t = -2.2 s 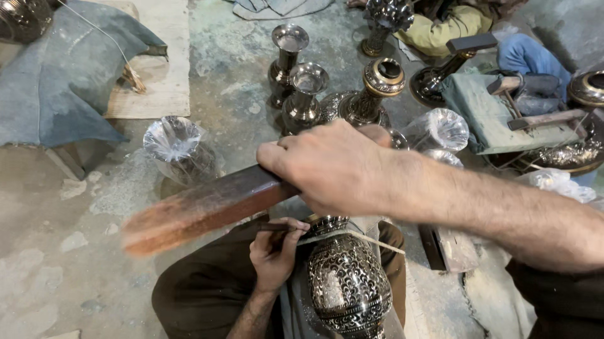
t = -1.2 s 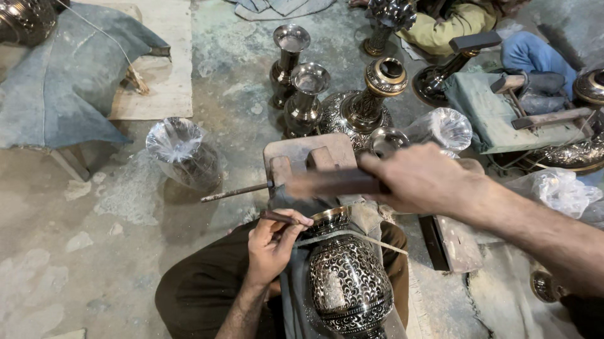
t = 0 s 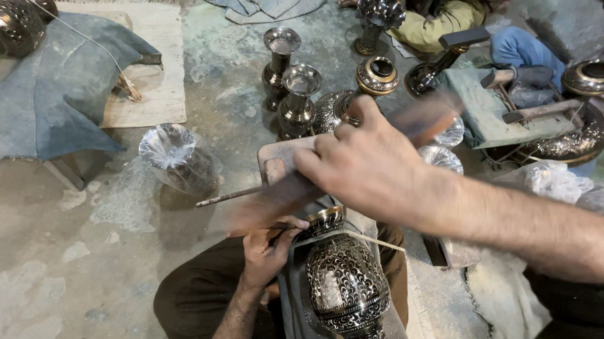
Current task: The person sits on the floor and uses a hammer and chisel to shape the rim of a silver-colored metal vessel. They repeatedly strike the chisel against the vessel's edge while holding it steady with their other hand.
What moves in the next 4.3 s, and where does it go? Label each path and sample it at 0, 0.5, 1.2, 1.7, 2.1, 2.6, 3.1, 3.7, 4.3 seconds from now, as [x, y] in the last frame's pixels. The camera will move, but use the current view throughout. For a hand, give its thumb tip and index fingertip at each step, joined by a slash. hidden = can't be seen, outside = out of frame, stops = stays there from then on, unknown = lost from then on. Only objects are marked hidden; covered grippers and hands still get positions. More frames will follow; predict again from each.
wooden mallet bar: [347, 162] [321, 183] [329, 179] [346, 164] [350, 154] [368, 151] [378, 160] [372, 171] [396, 167]
small dark metal chisel: [286, 225] [286, 225] [288, 225] [288, 222] [280, 216] [291, 214] [293, 217] [297, 219] hidden
left hand: [295, 228]/[295, 222] [296, 229]/[298, 221] [294, 227]/[297, 218] [296, 229]/[298, 220] [297, 225]/[294, 215] [302, 224]/[297, 210] [303, 224]/[298, 217] [300, 227]/[302, 213] [299, 226]/[298, 219]
right hand: [319, 178]/[314, 164] [329, 178]/[321, 163] [341, 175]/[335, 163] [350, 164]/[343, 149] [365, 158]/[350, 142] [364, 182]/[363, 162] [371, 166]/[359, 152] [377, 174]/[368, 162] [378, 168]/[379, 154]

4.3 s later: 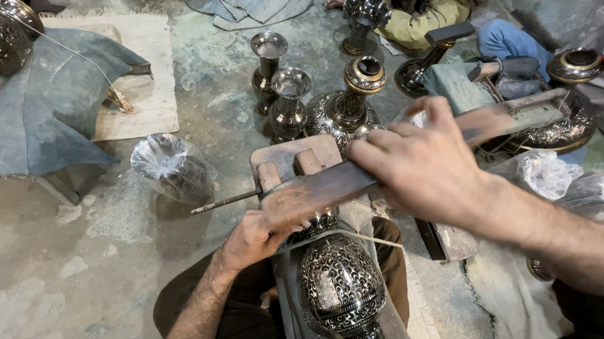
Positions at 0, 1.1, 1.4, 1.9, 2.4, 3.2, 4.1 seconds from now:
wooden mallet bar: [387, 164] [400, 183] [384, 165] [377, 168] [391, 174] [404, 169] [395, 180]
small dark metal chisel: hidden [299, 207] [297, 210] [302, 210] [303, 217] [307, 210] [311, 203]
left hand: [296, 229]/[295, 221] [303, 225]/[304, 207] [302, 224]/[300, 206] [305, 226]/[304, 207] [305, 226]/[303, 212] [305, 225]/[306, 211] [310, 222]/[313, 201]
right hand: [369, 166]/[369, 152] [395, 188]/[384, 174] [377, 179]/[369, 157] [386, 177]/[368, 156] [391, 173]/[377, 150] [398, 182]/[386, 156] [387, 186]/[370, 167]

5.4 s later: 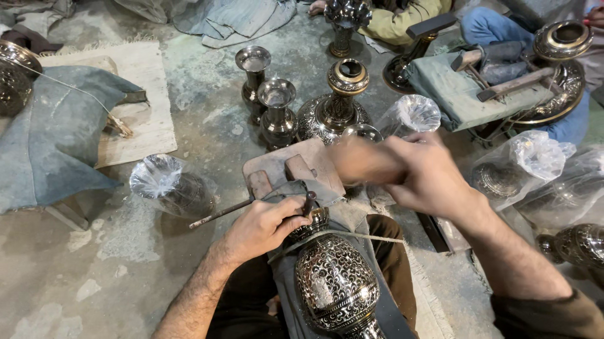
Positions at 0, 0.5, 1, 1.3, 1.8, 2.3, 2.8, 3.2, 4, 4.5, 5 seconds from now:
wooden mallet bar: [392, 163] [396, 168] [402, 168] [386, 168] [385, 166] [392, 173] [398, 169] [404, 160] [385, 171] [367, 187] [379, 174]
left hand: [305, 224]/[303, 206] [306, 226]/[308, 204] [304, 221]/[310, 204] [306, 222]/[310, 207] [308, 219]/[305, 200] [308, 220]/[305, 201] [307, 221]/[306, 203] [309, 222]/[307, 203] [306, 217]/[313, 198] [311, 218]/[310, 195] [306, 221]/[306, 203]
right hand: [387, 183]/[378, 162] [397, 181]/[381, 159] [397, 182]/[384, 157] [390, 183]/[382, 161] [377, 183]/[371, 159] [375, 185]/[371, 157] [394, 190]/[385, 165] [391, 188]/[381, 162] [383, 185]/[383, 158] [365, 203]/[362, 179] [373, 188]/[369, 157]

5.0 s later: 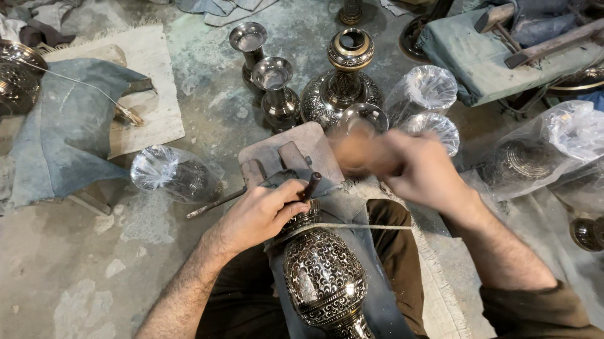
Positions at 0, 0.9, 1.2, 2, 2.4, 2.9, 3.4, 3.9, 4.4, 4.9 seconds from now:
wooden mallet bar: [382, 157] [396, 154] [394, 157] [399, 145] [374, 160] [389, 149] [389, 157] [391, 164] [391, 165] [381, 158]
small dark metal chisel: [310, 188] [316, 189] [317, 188] [314, 185] [318, 188] [314, 189] [317, 189] [320, 189] [322, 188] [318, 184]
left hand: [305, 209]/[305, 189] [307, 212]/[309, 193] [308, 212]/[310, 192] [307, 207]/[311, 188] [311, 209]/[311, 192] [307, 210]/[308, 190] [309, 212]/[311, 193] [311, 211]/[312, 191] [311, 210]/[319, 192] [314, 206]/[317, 190]
right hand: [375, 173]/[371, 140] [380, 177]/[382, 158] [392, 175]/[383, 146] [380, 175]/[383, 158] [361, 185]/[355, 164] [372, 174]/[371, 155] [379, 173]/[376, 155] [384, 176]/[384, 158] [381, 174]/[382, 154] [386, 177]/[380, 157]

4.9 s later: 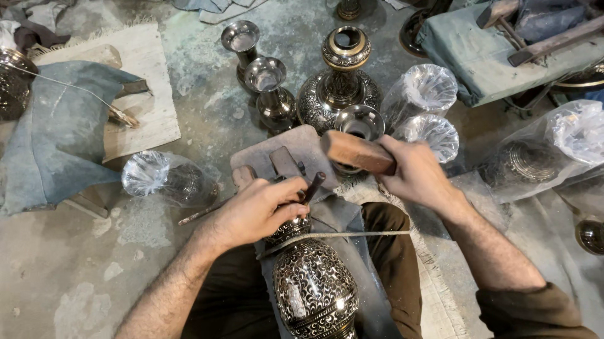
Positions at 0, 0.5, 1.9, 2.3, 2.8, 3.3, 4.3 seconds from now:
wooden mallet bar: [379, 159] [371, 170] [396, 150] [384, 170] [397, 153] [371, 164] [383, 165]
right hand: [384, 178]/[378, 158] [361, 179]/[362, 157] [376, 179]/[379, 165] [376, 178]/[379, 160] [368, 174]/[371, 155] [359, 186]/[359, 168] [376, 181]/[371, 161]

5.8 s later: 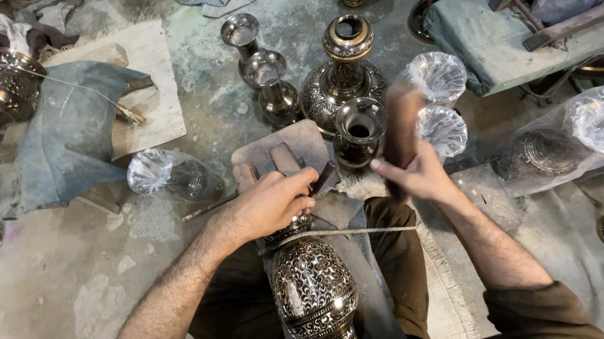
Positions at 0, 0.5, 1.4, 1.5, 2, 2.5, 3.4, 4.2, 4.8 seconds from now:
wooden mallet bar: [400, 146] [423, 294] [408, 308] [404, 309] [426, 212] [397, 164] [396, 151] [398, 137] [395, 135]
small dark metal chisel: [321, 181] [212, 226] [264, 221] [263, 223] [308, 174] [323, 182] [308, 188] [308, 181] [296, 189]
left hand: [315, 202]/[314, 185] [229, 240]/[225, 226] [277, 238]/[275, 222] [272, 238]/[271, 222] [311, 196]/[306, 178] [314, 202]/[320, 179] [306, 209]/[301, 187] [304, 204]/[305, 184] [301, 210]/[297, 191]
right hand: [376, 172]/[378, 160] [410, 319]/[415, 309] [408, 328]/[403, 307] [413, 321]/[409, 296] [407, 240]/[415, 197] [391, 186]/[401, 168] [402, 160]/[397, 134] [379, 175]/[383, 143] [399, 146]/[386, 123]

